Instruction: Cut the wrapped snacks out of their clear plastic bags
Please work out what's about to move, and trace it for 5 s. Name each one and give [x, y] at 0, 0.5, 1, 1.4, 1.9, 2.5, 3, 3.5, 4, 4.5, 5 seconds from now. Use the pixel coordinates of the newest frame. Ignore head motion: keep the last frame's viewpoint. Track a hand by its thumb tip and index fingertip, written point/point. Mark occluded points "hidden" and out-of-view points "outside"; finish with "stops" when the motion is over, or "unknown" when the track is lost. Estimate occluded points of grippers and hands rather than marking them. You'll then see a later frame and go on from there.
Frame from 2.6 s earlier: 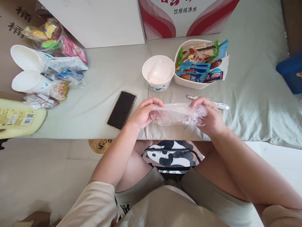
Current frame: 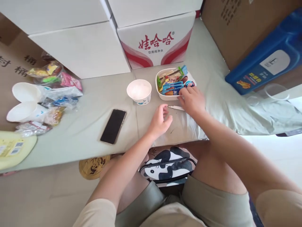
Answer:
white tub of snack packets: [173, 83] [213, 69] [187, 46] hidden hidden hidden hidden hidden hidden hidden hidden
clear plastic bowl: [49, 76] [49, 76] [49, 76] [49, 76] [49, 76] [49, 78] [61, 80] [53, 73] [78, 62] [188, 67] [170, 80]
bunch of pale pink snack packets: hidden hidden hidden hidden hidden hidden hidden [47, 89] [73, 91] [76, 92] [76, 92]
crinkled clear plastic bag: hidden hidden hidden hidden hidden hidden hidden [46, 88] [73, 90] stops
bagged green snack packets: [48, 79] [48, 79] [48, 79] [48, 79] [48, 79] [53, 81] [67, 80] [69, 64] [85, 77] [98, 87] [98, 87]
bagged yellow and red snack packets: [45, 71] [45, 71] [45, 71] [45, 71] [45, 71] [48, 72] [58, 74] [40, 56] [101, 99] stops
left hand: [171, 116]/[168, 106] [200, 95]/[201, 84] [185, 108]/[192, 102] [118, 118]/[121, 121] [78, 119]/[75, 129] [75, 116]/[74, 126] [74, 116]/[75, 125] [78, 115]/[77, 125] [96, 109]/[92, 119] [99, 106]/[97, 115] [100, 104]/[98, 114]
right hand: [180, 97]/[180, 96] [201, 94]/[202, 89] unknown

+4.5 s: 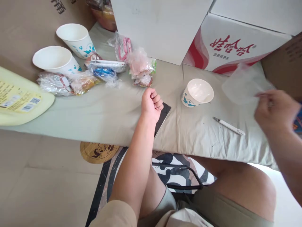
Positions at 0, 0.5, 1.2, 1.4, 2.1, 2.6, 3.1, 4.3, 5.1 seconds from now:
clear plastic bowl: [246, 85] [235, 92] [239, 90] stops
bunch of pale pink snack packets: [139, 63] [139, 63] [143, 65] [153, 62] [217, 128] [216, 123] [213, 125] [216, 134] [218, 136]
crinkled clear plastic bag: [139, 59] [139, 59] [145, 60] [153, 56] [220, 126] [220, 125] [219, 128] [221, 130] [226, 132]
left hand: [156, 89]/[150, 99] [157, 88]/[151, 98] [155, 87]/[151, 98] [158, 88]/[153, 99] [211, 115]/[206, 111] [211, 116]/[206, 116] [209, 129]/[207, 125] [214, 128]/[208, 122] [217, 131]/[211, 121]
right hand: [253, 94]/[247, 98] [210, 97]/[200, 86] [146, 72]/[145, 69] [159, 66]/[158, 66] [217, 142]/[221, 139] [213, 137]/[211, 134] [213, 134]/[214, 136] [223, 129]/[218, 120] [231, 127]/[221, 126]

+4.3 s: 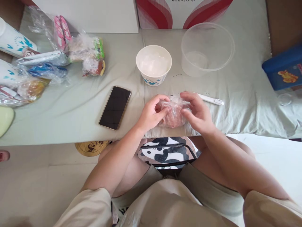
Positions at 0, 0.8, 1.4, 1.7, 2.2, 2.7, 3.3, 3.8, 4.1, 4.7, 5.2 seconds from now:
bunch of pale pink snack packets: [174, 115] [176, 117] [169, 110] [170, 106] [167, 102] [166, 103] [168, 110] [168, 111] [172, 108] stops
crinkled clear plastic bag: [174, 110] [177, 111] [169, 106] [168, 104] [165, 102] [164, 102] [168, 108] [167, 109] [178, 107] [171, 109] [170, 110]
white utility knife: [209, 99] [209, 99] [209, 99] [202, 97] [190, 106] [181, 108] [207, 95] [211, 95] stops
left hand: [173, 108]/[169, 102] [178, 111]/[173, 100] [172, 105]/[165, 100] [166, 102]/[158, 99] [162, 104]/[157, 97] [162, 101]/[156, 95] [157, 96]/[151, 104] [150, 99]/[148, 91] [152, 101]/[152, 93] [145, 86]/[142, 96] [151, 98]/[150, 103]
right hand: [182, 107]/[180, 97] [188, 104]/[180, 105] [174, 111]/[170, 111] [200, 101]/[199, 91] [189, 114]/[189, 114] [186, 118]/[188, 125] [212, 97]/[211, 93] [186, 113]/[179, 109] [201, 109]/[197, 104] [203, 126]/[198, 129] [180, 134]/[178, 132]

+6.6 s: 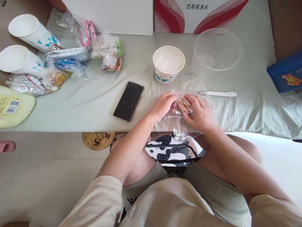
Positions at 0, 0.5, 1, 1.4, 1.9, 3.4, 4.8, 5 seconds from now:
bunch of pale pink snack packets: [185, 106] [197, 81] [210, 54] [201, 57] stops
crinkled clear plastic bag: [184, 108] [184, 109] [187, 105] [187, 96] [186, 98] [197, 100] [191, 102] [192, 103]
left hand: [178, 95]/[175, 102] [166, 94]/[162, 99] [168, 94]/[161, 99] [169, 93]/[162, 101] [172, 95]/[164, 102] [169, 100]/[164, 95] [161, 101]/[166, 92] [161, 102]/[169, 92]

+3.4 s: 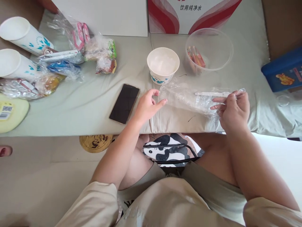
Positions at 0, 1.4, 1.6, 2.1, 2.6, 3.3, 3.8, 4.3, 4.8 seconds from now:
crinkled clear plastic bag: [193, 101] [187, 103] [188, 104] [188, 103] [187, 105] [188, 111] [189, 120] [187, 105] [186, 100]
left hand: [165, 101]/[160, 97] [157, 103]/[162, 93] [157, 104]/[165, 93] [157, 105]/[161, 95] [156, 107]/[160, 97] [159, 98]/[160, 84] [169, 104]/[175, 92] [166, 88]/[171, 85] [175, 100]/[177, 101]
right hand: [227, 90]/[232, 96] [217, 98]/[221, 95] [218, 100]/[221, 94] [219, 100]/[222, 95] [217, 101]/[222, 96] [210, 113]/[216, 95] [191, 116]/[193, 97] [188, 109]/[194, 113] [193, 106]/[192, 105]

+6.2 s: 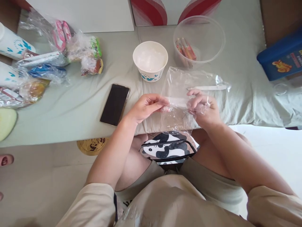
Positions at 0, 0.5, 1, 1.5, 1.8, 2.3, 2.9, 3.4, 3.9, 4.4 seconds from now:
crinkled clear plastic bag: [185, 98] [182, 101] [183, 109] [178, 103] [176, 104] [180, 101] [179, 102] [179, 105] [190, 93] [182, 103]
left hand: [168, 105]/[168, 106] [160, 87]/[162, 103] [168, 110]/[168, 102] [167, 104]/[168, 92] [167, 105]/[169, 97] [170, 106]/[172, 97] [169, 103]/[168, 99] [166, 100]/[159, 102] [165, 99]/[162, 96] [178, 103]/[179, 105]
right hand: [186, 102]/[194, 109] [187, 102]/[195, 105] [197, 93]/[195, 95] [188, 101]/[198, 82] [187, 105]/[184, 102] [185, 104]/[186, 106] [184, 103]/[186, 103] [202, 91]/[193, 105] [195, 96]/[199, 99] [183, 100]/[188, 98]

